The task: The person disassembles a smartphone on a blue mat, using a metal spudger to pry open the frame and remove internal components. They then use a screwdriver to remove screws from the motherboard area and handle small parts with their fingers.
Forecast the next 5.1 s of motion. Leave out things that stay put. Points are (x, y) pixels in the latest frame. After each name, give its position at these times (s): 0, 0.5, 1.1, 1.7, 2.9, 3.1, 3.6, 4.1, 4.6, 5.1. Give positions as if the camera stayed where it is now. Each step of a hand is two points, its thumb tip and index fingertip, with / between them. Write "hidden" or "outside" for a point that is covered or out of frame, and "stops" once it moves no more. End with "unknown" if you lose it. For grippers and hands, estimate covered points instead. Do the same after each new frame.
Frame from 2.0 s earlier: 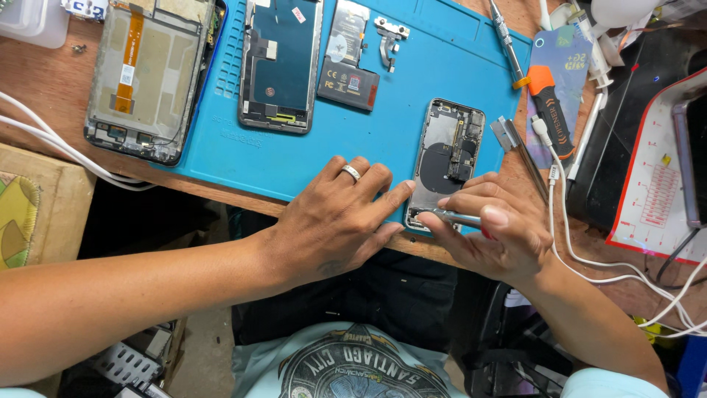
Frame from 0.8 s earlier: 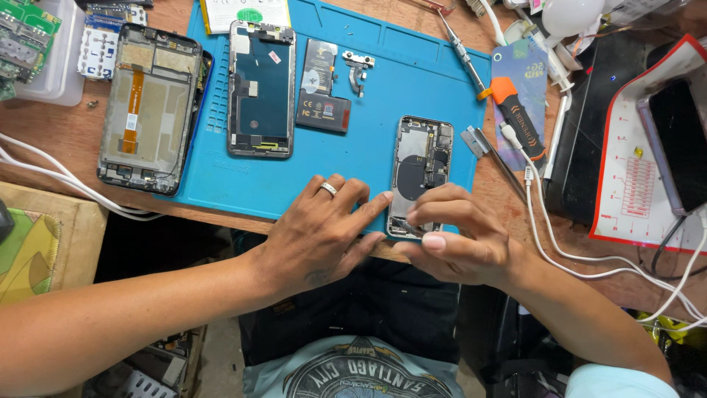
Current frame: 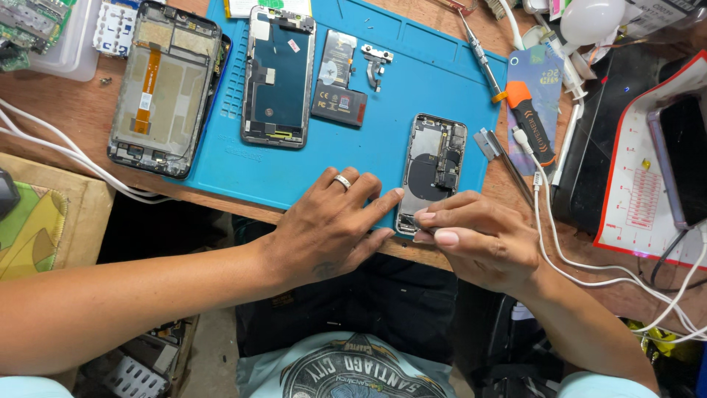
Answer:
gray precision screwdriver with red cap: (424, 230) (430, 227) (433, 228) (435, 229) (442, 210) (444, 214) (469, 204) (504, 188) (545, 155) (560, 160)
left hand: (387, 235)/(397, 190) (384, 234)/(395, 191) (387, 233)/(397, 192) (400, 237)/(401, 203) (399, 237)/(408, 187) (402, 239)/(412, 188) (399, 219)/(395, 198) (403, 196)/(399, 188) (415, 94)/(416, 92) (392, 91)/(420, 81)
right hand: (419, 242)/(436, 230) (423, 235)/(441, 221) (432, 231)/(442, 218) (430, 235)/(436, 215) (428, 226)/(452, 192) (424, 224)/(453, 195) (443, 216)/(495, 184) (470, 200)/(542, 166) (506, 164)/(594, 126) (519, 169)/(608, 130)

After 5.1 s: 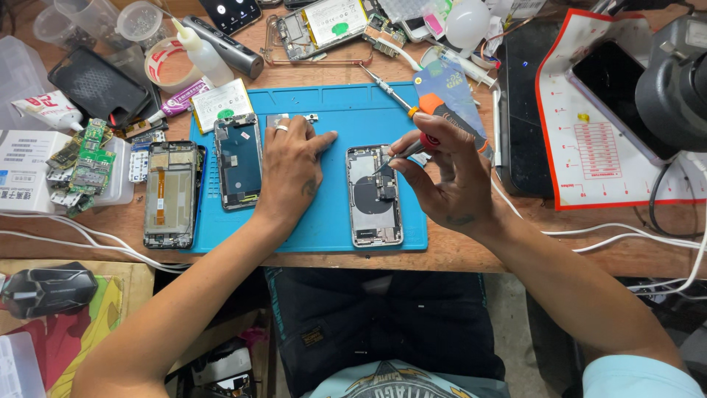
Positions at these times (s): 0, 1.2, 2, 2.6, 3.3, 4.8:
gray precision screwdriver with red cap: (410, 150) (405, 153) (361, 209) (357, 211) (348, 212) (332, 219)
left hand: (317, 148)/(336, 133) (326, 176)/(324, 173) (353, 245)/(342, 214) (351, 246)/(340, 214) (343, 249)/(337, 211) (344, 247)/(331, 214)
right hand: (396, 167)/(416, 118) (394, 169)/(412, 120) (359, 228)/(351, 192) (356, 230)/(344, 192) (349, 231)/(342, 194) (343, 234)/(320, 211)

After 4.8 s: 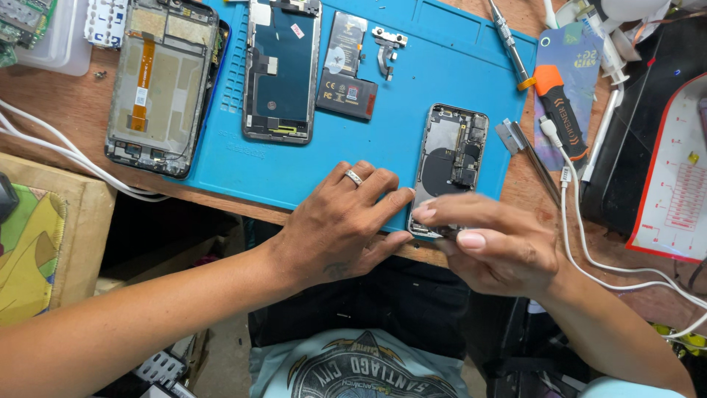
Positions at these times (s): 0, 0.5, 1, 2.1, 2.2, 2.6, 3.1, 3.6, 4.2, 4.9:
gray precision screwdriver with red cap: (449, 231) (446, 231) (463, 227) (486, 221) (487, 221) (471, 222) (447, 233) (458, 234) (484, 229) (466, 237)
right hand: (440, 244)/(456, 231) (438, 249)/(466, 233) (461, 235)/(484, 214) (469, 230)/(519, 197) (470, 231)/(520, 199) (456, 231)/(489, 201) (441, 251)/(465, 238) (445, 256)/(475, 235) (469, 235)/(508, 207) (449, 246)/(482, 226)

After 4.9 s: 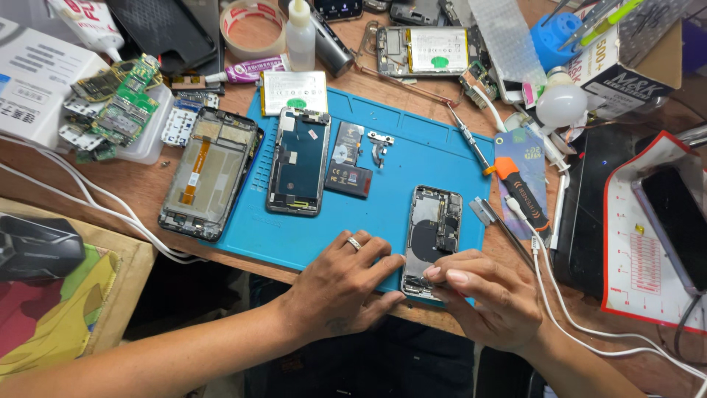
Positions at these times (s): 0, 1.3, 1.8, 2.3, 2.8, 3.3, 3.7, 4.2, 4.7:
gray precision screwdriver with red cap: (444, 283) (440, 290) (444, 271) (453, 270) (511, 230) (552, 231) (548, 226) (522, 224) (496, 233)
left hand: (399, 301)/(397, 262) (398, 298)/(401, 262) (397, 295)/(398, 260) (401, 281)/(396, 267) (399, 227)/(397, 224) (408, 182)/(408, 180) (402, 180)/(409, 173) (432, 275)/(438, 252) (424, 295)/(415, 269)
right hand: (435, 295)/(451, 269) (428, 306)/(441, 281) (439, 286)/(454, 253) (452, 280)/(479, 248) (505, 237)/(557, 205) (534, 236)/(600, 210) (537, 231)/(602, 204) (511, 232)/(555, 195) (490, 247)/(520, 205)

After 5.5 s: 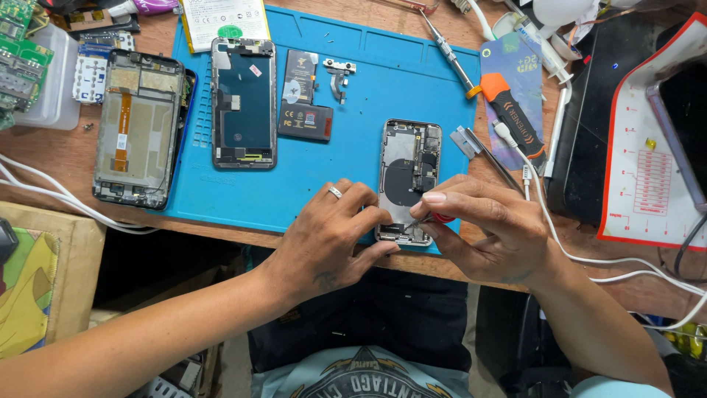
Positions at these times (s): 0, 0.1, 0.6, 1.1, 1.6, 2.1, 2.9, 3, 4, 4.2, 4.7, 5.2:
gray precision screwdriver with red cap: (429, 219) (427, 219) (424, 224) (411, 235) (429, 232) (424, 242) (428, 241) (433, 229) (425, 240) (429, 234) (430, 233) (435, 232)
left hand: (392, 249)/(382, 224) (393, 250)/(380, 224) (393, 250)/(380, 224) (392, 248)/(380, 224) (393, 248)/(381, 223) (392, 249)/(382, 222) (360, 245)/(375, 222) (361, 245)/(375, 222) (359, 242)/(374, 223) (360, 242)/(373, 223) (371, 241)/(374, 223) (372, 240)/(373, 223)
right hand: (423, 231)/(431, 196) (423, 232)/(429, 197) (421, 234)/(428, 204) (422, 262)/(415, 246) (433, 239)/(425, 215) (421, 254)/(416, 237) (416, 243)/(414, 221) (431, 236)/(428, 207) (425, 240)/(411, 225) (425, 242)/(424, 215) (424, 242)/(426, 215) (427, 244)/(437, 213)

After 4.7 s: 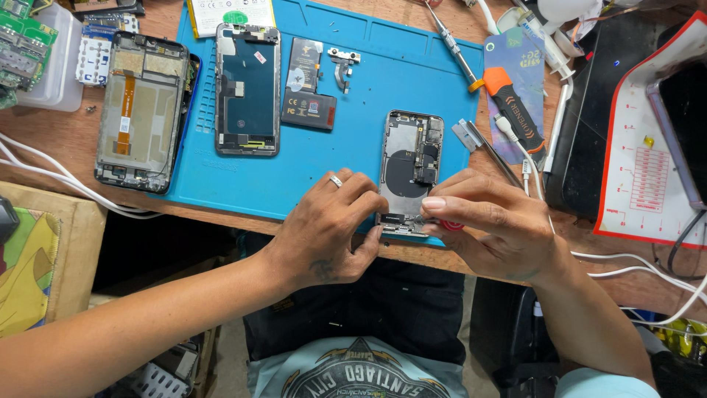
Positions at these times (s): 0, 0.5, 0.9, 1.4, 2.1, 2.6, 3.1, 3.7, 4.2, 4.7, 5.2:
gray precision screwdriver with red cap: (434, 221) (439, 221) (440, 221) (440, 221) (504, 169) (518, 177) (516, 171) (520, 172) (464, 205) (430, 227) (427, 228)
left hand: (374, 230)/(378, 212) (376, 229)/(377, 212) (389, 226)/(383, 217) (390, 225)/(383, 218) (395, 116)/(389, 112) (392, 86)/(399, 85) (387, 94)/(396, 94) (403, 150)/(402, 128) (392, 240)/(392, 194) (391, 235)/(385, 209) (390, 237)/(384, 211)
right hand: (427, 231)/(432, 203) (431, 233)/(443, 201) (436, 234)/(457, 204) (435, 232)/(454, 200) (486, 175)/(527, 138) (497, 185)/(535, 151) (496, 176)/(536, 141) (501, 177)/(544, 142) (451, 214)/(479, 175) (419, 236)/(433, 208) (416, 239)/(427, 210)

